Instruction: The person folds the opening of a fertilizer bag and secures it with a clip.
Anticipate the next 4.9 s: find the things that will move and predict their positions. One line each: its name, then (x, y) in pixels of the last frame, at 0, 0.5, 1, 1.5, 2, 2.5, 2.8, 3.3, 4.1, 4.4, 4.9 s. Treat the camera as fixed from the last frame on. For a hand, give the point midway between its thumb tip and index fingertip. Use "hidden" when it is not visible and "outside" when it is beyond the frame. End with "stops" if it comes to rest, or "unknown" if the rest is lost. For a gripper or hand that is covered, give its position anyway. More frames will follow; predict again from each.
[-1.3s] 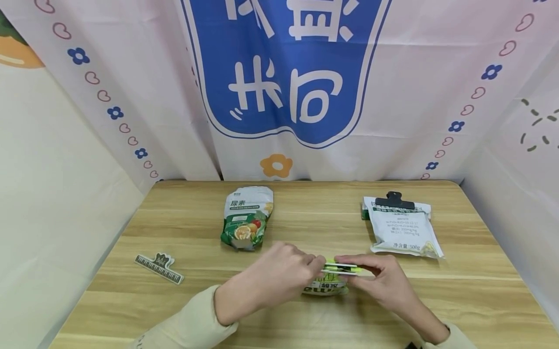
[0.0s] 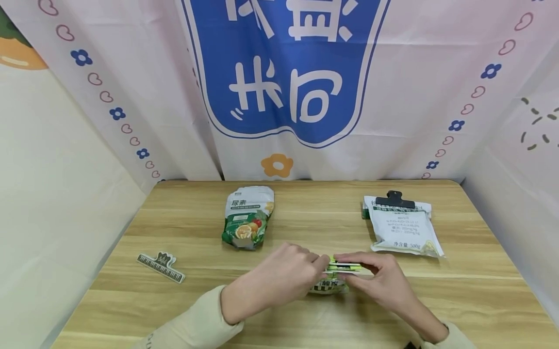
yellow-green Umax fertilizer bag: (327, 284) (322, 280) (317, 278) (317, 274) (318, 272) (318, 272) (318, 274) (320, 266) (324, 244) (324, 237) (322, 228)
white bag clip: (331, 268) (323, 266) (320, 265) (320, 257) (319, 253) (320, 251) (321, 250) (323, 236) (324, 210) (325, 205) (323, 200)
left hand: (317, 271) (313, 267) (295, 267) (295, 263) (296, 260) (297, 259) (298, 258) (297, 249) (300, 224) (300, 219) (299, 211)
right hand: (330, 268) (330, 268) (330, 266) (330, 260) (325, 280) (322, 279) (322, 280) (327, 277) (330, 254) (330, 248) (331, 241)

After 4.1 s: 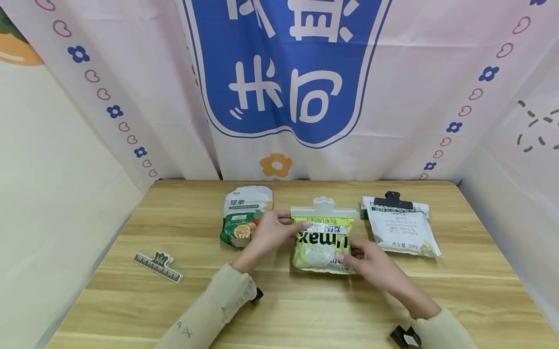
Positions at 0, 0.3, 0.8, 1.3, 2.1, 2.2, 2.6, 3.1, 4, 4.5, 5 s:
yellow-green Umax fertilizer bag: (323, 244) (324, 237) (322, 228) (324, 226) stops
white bag clip: (323, 210) (324, 206) (322, 200) stops
left hand: (299, 224) (299, 219) (297, 211) (296, 211) (297, 209) (296, 209) (296, 210) (297, 210) (286, 199) (248, 187) (227, 194)
right hand: (328, 254) (329, 248) (330, 241) (329, 235) (331, 233) (330, 233) (331, 235) (332, 223) (326, 216) (306, 214) (277, 217)

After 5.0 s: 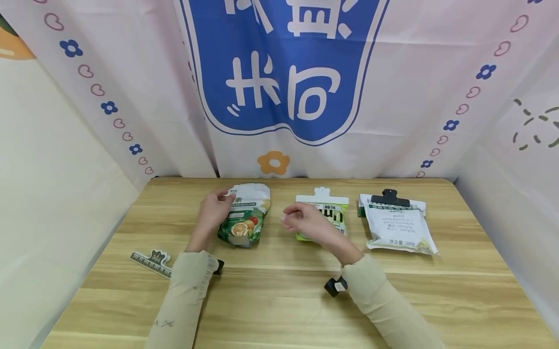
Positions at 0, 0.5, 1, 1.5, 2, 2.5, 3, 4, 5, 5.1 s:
green and white fertilizer bag: (245, 214) (244, 216) (246, 214) (246, 213) (245, 213) (245, 211) (246, 207) (276, 213) (299, 255) (300, 259)
left hand: (225, 192) (213, 202) (220, 211) (220, 213) (224, 218) (223, 216) (224, 208) (250, 216) (276, 251) (276, 255)
right hand: (275, 215) (257, 219) (248, 221) (244, 218) (244, 220) (244, 222) (248, 218) (283, 228) (301, 254) (302, 255)

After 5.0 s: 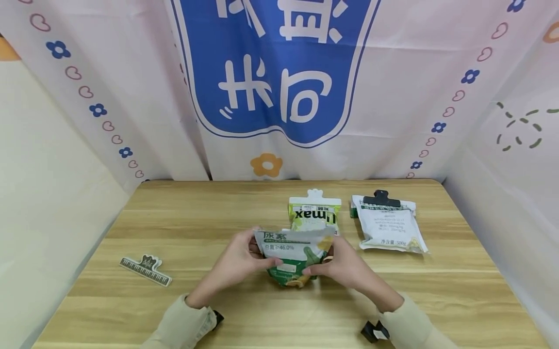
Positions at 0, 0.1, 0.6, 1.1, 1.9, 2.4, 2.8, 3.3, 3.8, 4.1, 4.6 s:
left hand: (270, 253) (270, 257) (273, 266) (271, 267) (278, 252) (279, 252) (280, 250) (269, 250) (270, 246) (272, 243) (273, 232)
right hand: (295, 256) (296, 257) (304, 265) (304, 266) (307, 251) (307, 247) (309, 244) (310, 245) (323, 247) (316, 243) (310, 242)

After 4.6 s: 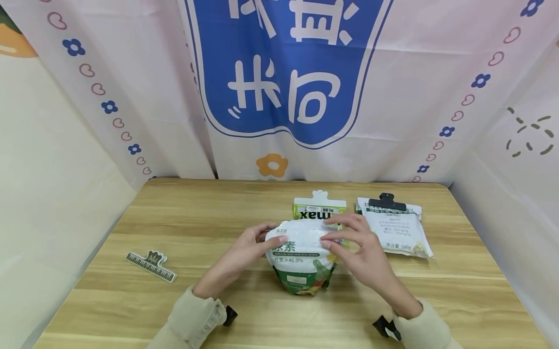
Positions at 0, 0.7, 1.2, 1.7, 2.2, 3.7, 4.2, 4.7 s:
green and white fertilizer bag: (303, 258) (304, 262) (304, 264) (303, 268) (302, 269) (299, 266) stops
left hand: (278, 231) (284, 248) (282, 254) (281, 256) (278, 255) (233, 233) (193, 232) (163, 247)
right hand: (315, 242) (314, 248) (314, 251) (311, 255) stops

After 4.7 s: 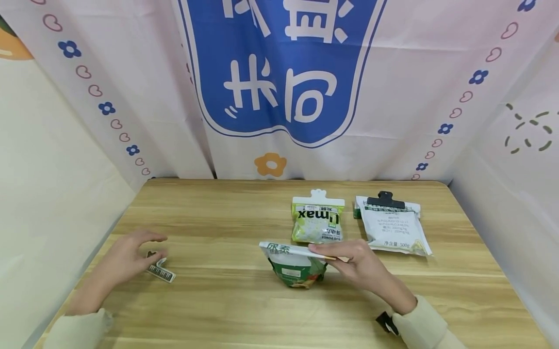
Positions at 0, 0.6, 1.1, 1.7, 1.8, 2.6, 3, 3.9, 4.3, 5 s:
piano-key patterned clip: (155, 267) (152, 262) (156, 262) (159, 257) (162, 253) (186, 233) (213, 247) (274, 270) (288, 273) (298, 271)
left hand: (161, 247) (158, 261) (157, 262) (159, 252) (161, 250) (197, 239) (219, 252) (269, 269) (282, 270) (289, 268)

